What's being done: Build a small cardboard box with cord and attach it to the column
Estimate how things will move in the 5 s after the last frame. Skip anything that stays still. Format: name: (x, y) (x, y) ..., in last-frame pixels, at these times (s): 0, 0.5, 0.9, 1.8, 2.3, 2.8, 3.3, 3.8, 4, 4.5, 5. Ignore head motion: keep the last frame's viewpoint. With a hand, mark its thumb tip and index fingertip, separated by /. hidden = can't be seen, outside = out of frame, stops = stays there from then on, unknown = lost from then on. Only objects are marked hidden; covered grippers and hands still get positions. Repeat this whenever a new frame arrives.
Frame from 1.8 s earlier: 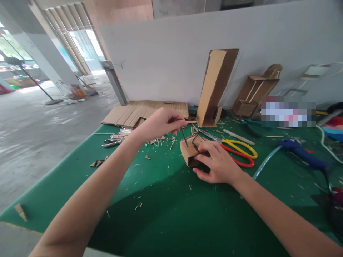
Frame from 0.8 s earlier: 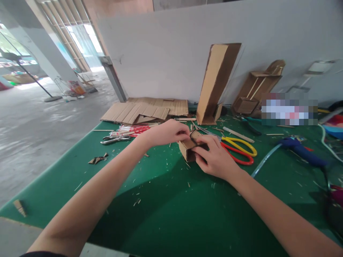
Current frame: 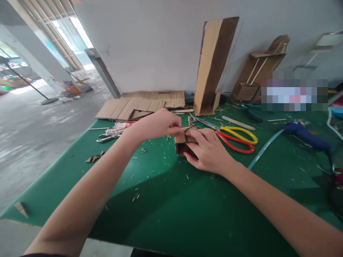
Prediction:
small cardboard box: (185, 142) (185, 141) (186, 140) (193, 129) (191, 133) (187, 137) (185, 137) (179, 138) (178, 144) (171, 149) (191, 128)
black cord: (186, 133) (185, 134) (188, 128) (197, 118) (191, 127) (189, 125) (189, 124) (188, 125) (185, 129) (173, 135) (202, 117)
thin metal rod: hidden hidden hidden hidden hidden hidden hidden hidden hidden (169, 115) (153, 138)
left hand: (183, 130)/(174, 135) (182, 130)/(175, 135) (181, 122)/(180, 125) (186, 121)/(189, 115) (186, 140)/(187, 124) (183, 118)/(184, 124) (183, 110)/(184, 118) (189, 108)/(183, 114) (186, 109)/(181, 114) (166, 95)/(160, 103) (177, 129)/(184, 118)
right hand: (187, 152)/(186, 144) (186, 152)/(183, 143) (184, 153)/(183, 135) (190, 141)/(192, 125) (193, 144)/(195, 142) (193, 142)/(188, 134) (196, 137)/(186, 134) (192, 142)/(185, 139) (192, 143)/(184, 139) (184, 151)/(181, 152) (206, 130)/(196, 128)

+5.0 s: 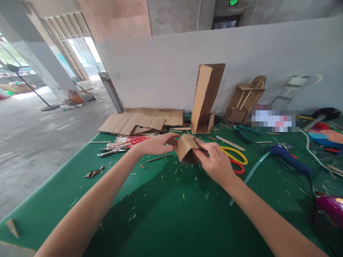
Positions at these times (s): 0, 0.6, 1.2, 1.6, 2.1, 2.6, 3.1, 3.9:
small cardboard box: (188, 148) (183, 144) (183, 145) (184, 146) (175, 135) (166, 145) (192, 171) (192, 171)
black cord: (197, 143) (198, 158) (196, 156) (189, 159) (190, 158) (203, 158) (212, 168) (212, 168)
red and yellow scissors: (229, 155) (229, 155) (229, 155) (229, 155) (229, 155) (229, 155) (223, 155) (242, 146)
left hand: (176, 150)/(182, 140) (182, 158)/(185, 134) (179, 160)/(186, 133) (171, 146)/(181, 133) (162, 139)/(171, 123) (159, 151)/(167, 132) (173, 152)/(180, 127) (194, 108)/(194, 104)
right hand: (201, 153)/(192, 150) (195, 157)/(193, 146) (194, 156)/(195, 153) (192, 161)/(191, 159) (194, 159)/(192, 161) (223, 139)/(222, 146) (221, 159)/(222, 154) (227, 156)/(226, 148)

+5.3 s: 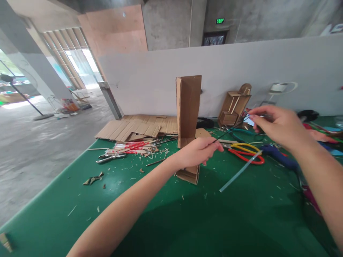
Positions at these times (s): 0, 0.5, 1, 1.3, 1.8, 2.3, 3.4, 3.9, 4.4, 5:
small cardboard box: (188, 173) (188, 173) (188, 173) (188, 173) (188, 173) hidden (247, 50) (234, 33) (234, 33) (226, 30)
black cord: (228, 132) (242, 142) (289, 109) (230, 123) (248, 140) (220, 171) (224, 113) (223, 112) (221, 109) (214, 107)
tall folded cardboard column: (188, 111) (188, 111) (188, 111) (188, 111) (188, 111) (188, 111) (190, 115) (195, 118) (195, 116) (188, 117)
left hand: (221, 144)/(223, 153) (203, 136)/(205, 146) (222, 153)/(214, 141) (243, 135)/(243, 146) (229, 155)/(220, 158) (211, 193)/(220, 156) (181, 120)/(184, 110) (183, 125)/(188, 113) (181, 114)/(180, 92) (179, 112)/(183, 94)

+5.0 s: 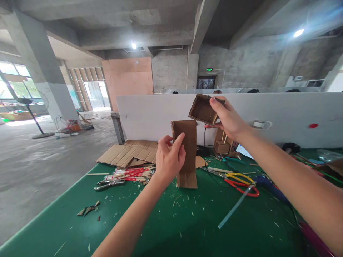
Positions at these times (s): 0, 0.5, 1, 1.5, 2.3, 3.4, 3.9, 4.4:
small cardboard box: (206, 109) (205, 112) (214, 128) (225, 162) (212, 183) (208, 184) (208, 184) (223, 219)
black cord: (205, 146) (204, 149) (202, 164) (200, 179) (212, 176) (217, 196) stops
tall folded cardboard column: (186, 153) (186, 153) (185, 154) (186, 154) (155, 156) (170, 139) (164, 134) (148, 126)
thin pale stick: hidden hidden hidden (180, 123) (165, 220) hidden hidden (131, 127)
left hand: (180, 147)/(183, 135) (185, 148)/(183, 139) (183, 144)/(186, 142) (183, 137)/(187, 137) (186, 166)/(182, 166) (152, 140)/(154, 142) (158, 141)/(155, 143) (141, 134)/(139, 137)
right hand: (210, 98)/(209, 101) (211, 101)/(205, 103) (231, 123)/(213, 116) (230, 159)/(235, 154) (211, 183)/(213, 169) (188, 153)/(189, 151) (177, 156)/(178, 161) (207, 213)/(200, 209)

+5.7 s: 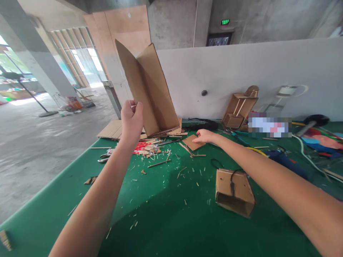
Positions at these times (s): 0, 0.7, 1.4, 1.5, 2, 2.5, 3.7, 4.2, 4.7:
tall folded cardboard column: (150, 91) (151, 92) (161, 95) (159, 94) (161, 94) (160, 91) (157, 89) (156, 88) (154, 88)
flat cardboard square: (193, 143) (215, 166) (212, 166) (212, 166) (212, 166) (209, 166) (185, 158) (190, 141) (194, 134)
red and yellow scissors: (256, 151) (256, 151) (251, 153) (249, 153) (245, 153) stops
thin pale stick: (129, 96) (130, 94) (140, 93) (138, 90) (140, 91) (139, 89) (135, 87) stops
left hand: (141, 102)/(139, 107) (142, 104)/(141, 108) (149, 108)/(148, 112) (148, 108)/(147, 111) (150, 109)/(149, 112) (149, 108)/(148, 111) (145, 106)/(144, 110) stops
right hand: (195, 138)/(196, 135) (209, 156)/(208, 155) (230, 143)/(230, 141) (232, 141)/(233, 140) (216, 145)/(219, 148) (214, 170)/(206, 155) (186, 154)/(187, 152) (189, 139)/(189, 137) (193, 135)/(192, 133)

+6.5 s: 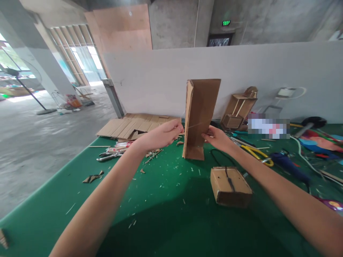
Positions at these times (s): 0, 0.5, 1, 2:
small cardboard box: (230, 187) (230, 187) (230, 187) (206, 162)
black cord: (223, 162) (223, 162) (223, 162) (207, 157)
thin pale stick: (196, 125) (201, 127) (226, 124) (263, 90)
left hand: (184, 127)/(180, 136) (193, 136)/(190, 144) (184, 168)/(182, 166) (203, 165)/(204, 148)
right hand: (200, 136)/(199, 131) (219, 131)/(207, 121) (240, 103)/(236, 111) (251, 96)/(240, 106)

